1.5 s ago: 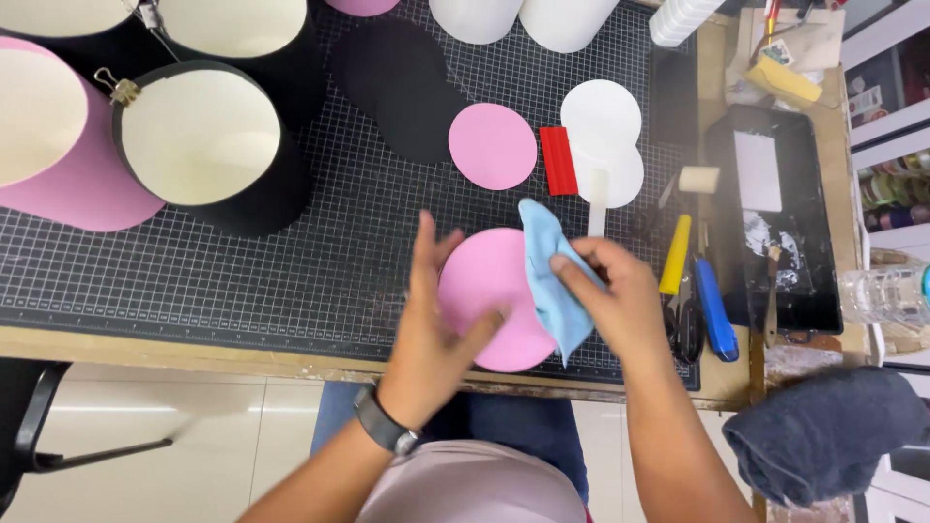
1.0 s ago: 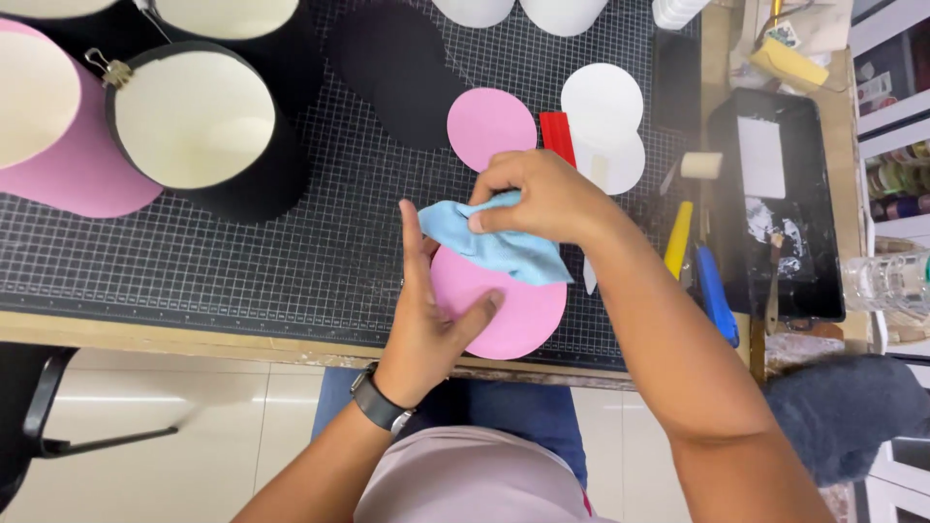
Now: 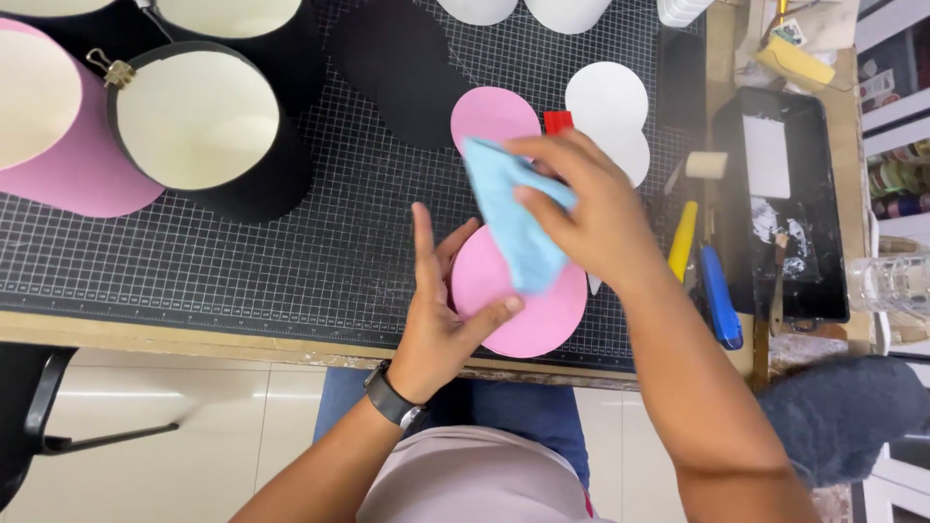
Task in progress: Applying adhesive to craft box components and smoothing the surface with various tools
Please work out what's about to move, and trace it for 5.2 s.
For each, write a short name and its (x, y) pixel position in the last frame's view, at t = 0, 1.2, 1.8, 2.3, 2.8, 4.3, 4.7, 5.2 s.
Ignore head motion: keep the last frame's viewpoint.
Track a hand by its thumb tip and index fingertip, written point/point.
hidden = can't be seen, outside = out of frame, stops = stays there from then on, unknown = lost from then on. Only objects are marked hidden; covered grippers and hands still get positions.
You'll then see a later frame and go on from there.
light blue cloth: (514, 212) (648, 283) (689, 281) stops
red plastic scraper: (558, 123) (558, 123) (560, 136) (628, 139) (507, 315) (499, 302) (521, 311) (513, 257)
left hand: (506, 297)/(413, 209) (476, 258)/(457, 198) (452, 267)/(461, 220) (509, 417)/(441, 242) (526, 374)/(448, 237) (528, 366)/(458, 237) stops
right hand: (510, 208)/(500, 167) (665, 296)/(629, 287) (551, 154)/(576, 126) (611, 162)/(620, 122) (535, 314)/(515, 295) (531, 304)/(503, 284) (541, 310)/(519, 282) (529, 284)/(512, 245)

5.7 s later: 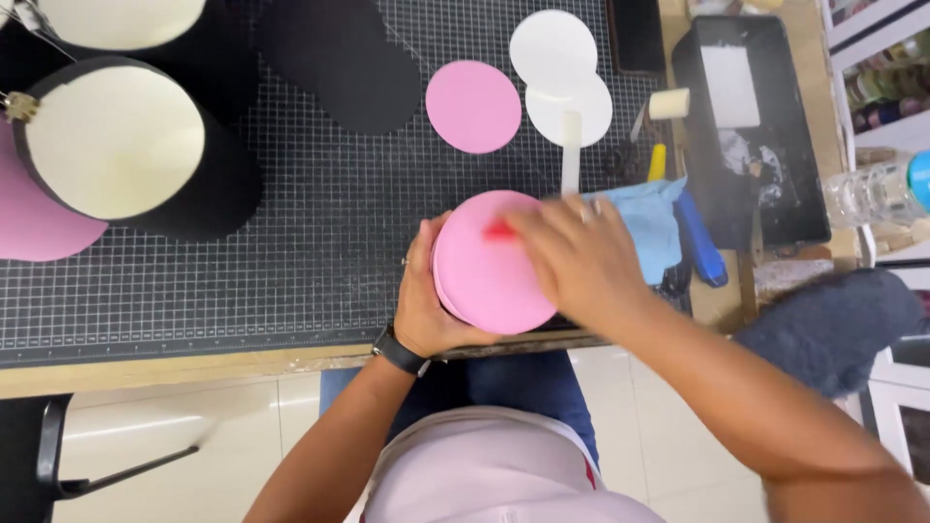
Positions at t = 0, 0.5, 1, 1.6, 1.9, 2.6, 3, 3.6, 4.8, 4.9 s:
red plastic scraper: (500, 230) (460, 228) (479, 289) (569, 184) (521, 198) (509, 223) (509, 224) (543, 282) (463, 251) (487, 201)
pink cylindrical box: (498, 261) (499, 265) (498, 260) (506, 253) (516, 266) (523, 260) (521, 263) (523, 261) (498, 254) (499, 254)
left hand: (507, 335)/(418, 216) (506, 332)/(416, 218) (508, 334)/(418, 223) (517, 330)/(424, 228) (527, 347)/(439, 223) (538, 336)/(436, 212) (536, 335)/(433, 213) (536, 331)/(432, 215) (513, 329)/(401, 200) (513, 330)/(402, 201)
right hand: (515, 244)/(495, 212) (492, 250)/(468, 217) (507, 292)/(477, 264) (574, 207)/(568, 159) (536, 215)/(530, 187) (531, 262)/(519, 231) (538, 247)/(524, 223) (564, 286)/(560, 270) (496, 256)/(486, 237) (506, 229)/(498, 209)

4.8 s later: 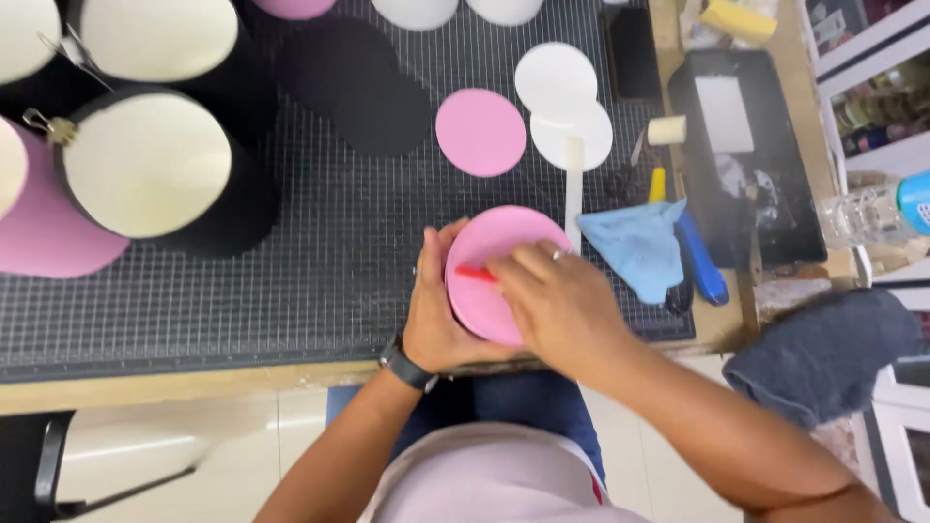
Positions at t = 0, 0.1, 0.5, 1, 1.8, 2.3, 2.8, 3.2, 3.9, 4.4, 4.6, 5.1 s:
red plastic scraper: (475, 273) (498, 227) (484, 260) (498, 294) (512, 195) stops
white bone folder: (574, 195) (574, 195) (574, 195) (574, 195) (574, 195) (589, 214) (746, 216) (678, 185) (507, 174) (477, 188) (516, 163) (665, 265)
left hand: (525, 348)/(419, 224) (524, 350)/(420, 226) (525, 352)/(422, 231) (527, 353)/(424, 232) (523, 359)/(406, 245) (502, 360)/(416, 238) (514, 357)/(480, 269) (514, 318)/(435, 216) (498, 305)/(429, 212) (497, 308)/(412, 212) stops
right hand: (508, 278)/(498, 260) (517, 251)/(509, 233) (511, 276)/(499, 271) (529, 294)/(518, 282) (578, 177)/(588, 167) (571, 192)/(581, 158) (674, 194)/(685, 147) (543, 214)/(540, 221) (470, 201)/(471, 201) (448, 219)/(445, 216) (480, 201)/(477, 201) (561, 249)/(544, 240)

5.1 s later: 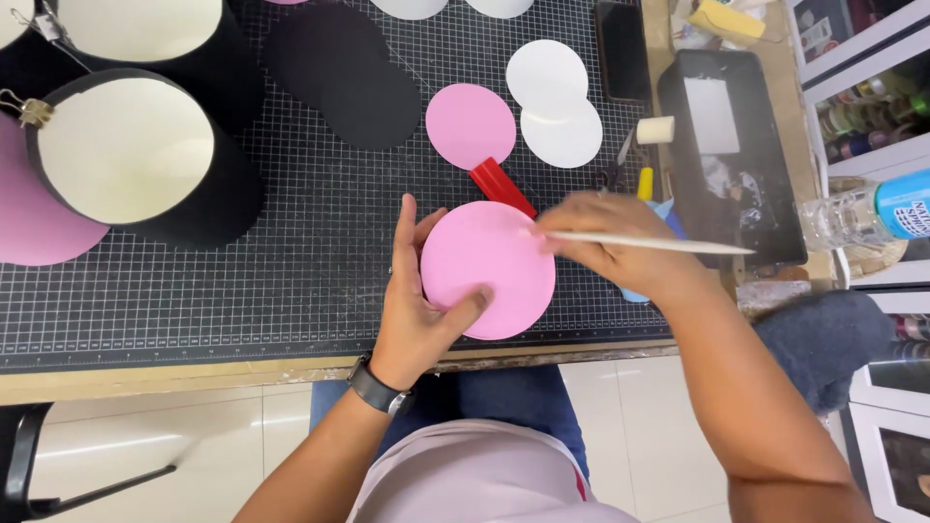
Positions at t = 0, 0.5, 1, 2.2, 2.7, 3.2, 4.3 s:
white bone folder: (642, 241) (657, 222) (613, 185) (656, 327) (692, 321) (463, 327) (557, 274)
pink cylindrical box: (488, 270) (489, 271) (490, 270) (493, 271) (499, 268) (502, 256) (501, 258)
left hand: (484, 298)/(404, 200) (484, 297)/(404, 199) (487, 297)/(418, 198) (490, 297)/(419, 197) (496, 287)/(455, 186) (479, 214)/(507, 180) (494, 197)/(518, 174)
right hand: (548, 241)/(531, 232) (559, 257)/(541, 249) (530, 224)/(512, 217) (562, 310)/(543, 300) (531, 331)/(518, 319) (460, 311)/(455, 292) (518, 302)/(495, 302)

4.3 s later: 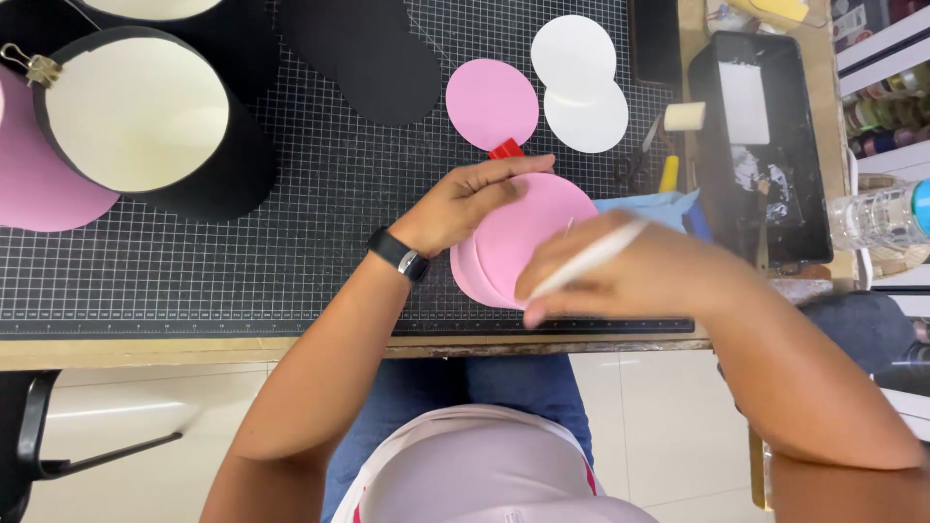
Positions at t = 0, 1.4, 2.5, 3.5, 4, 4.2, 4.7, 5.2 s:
white bone folder: (584, 261) (584, 64) (604, 95) (708, 137) (683, 135) (719, 169) (700, 180) (642, 99)
pink cylindrical box: (523, 241) (538, 243) (542, 242) (545, 241) (549, 243) (547, 242) (550, 247) (552, 248)
left hand: (521, 177)/(547, 155) (521, 277)/(494, 173) (522, 275)/(501, 174) (522, 271)/(507, 170) (525, 272)/(511, 172) (523, 272)/(511, 174) (527, 271)/(519, 172) (529, 275)/(520, 177)
right hand: (543, 288)/(517, 287) (526, 132)/(537, 150) (527, 160)/(519, 160) (606, 191)/(593, 180) (600, 187)/(584, 178) (622, 207)/(601, 200) (609, 210)/(588, 206) (561, 178)/(545, 167)

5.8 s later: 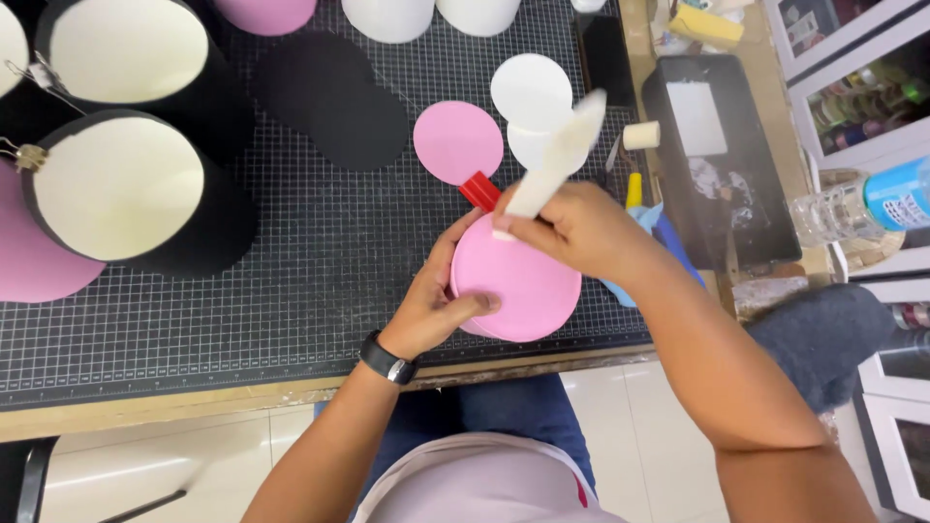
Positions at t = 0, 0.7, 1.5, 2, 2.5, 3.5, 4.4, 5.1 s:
white bone folder: (552, 164) (516, 183) (569, 174) (591, 164) (611, 306) (699, 238) (651, 224) (536, 270)
left hand: (495, 302)/(480, 212) (495, 302)/(480, 212) (494, 304)/(480, 213) (494, 299)/(481, 214) (499, 265)/(499, 206) (496, 263)/(501, 206) (496, 269)/(498, 208) (498, 253)/(503, 217)
right hand: (504, 223)/(491, 210) (476, 233)/(471, 228) (502, 240)/(500, 237) (520, 227)/(514, 228) (528, 317)/(518, 310) (588, 286)/(576, 272) (577, 266)/(566, 259) (487, 312)/(475, 300)

